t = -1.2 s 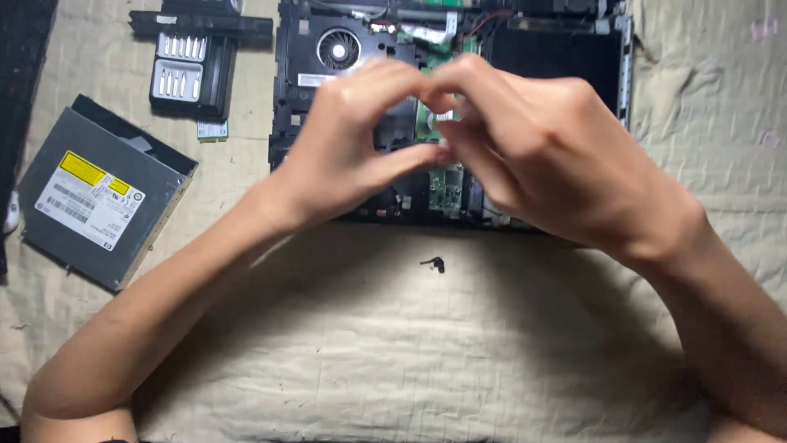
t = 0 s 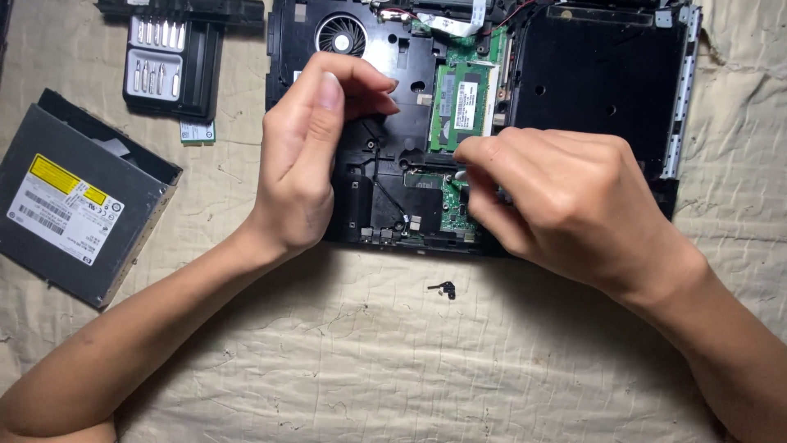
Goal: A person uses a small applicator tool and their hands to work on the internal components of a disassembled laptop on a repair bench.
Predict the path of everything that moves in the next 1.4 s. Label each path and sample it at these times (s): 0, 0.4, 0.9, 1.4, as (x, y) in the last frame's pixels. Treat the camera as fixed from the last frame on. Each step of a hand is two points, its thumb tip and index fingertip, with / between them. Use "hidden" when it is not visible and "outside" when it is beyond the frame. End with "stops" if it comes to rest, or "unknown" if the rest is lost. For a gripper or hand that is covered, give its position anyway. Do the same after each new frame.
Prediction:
small silver-white applicator tool: (473, 180) (473, 175) (498, 190) hidden
left hand: (334, 84)/(385, 90) (314, 88)/(383, 92) (353, 104)/(395, 110) (358, 94)/(404, 105)
right hand: (475, 161)/(470, 159) (467, 177)/(432, 143) (471, 198)/(451, 165) outside

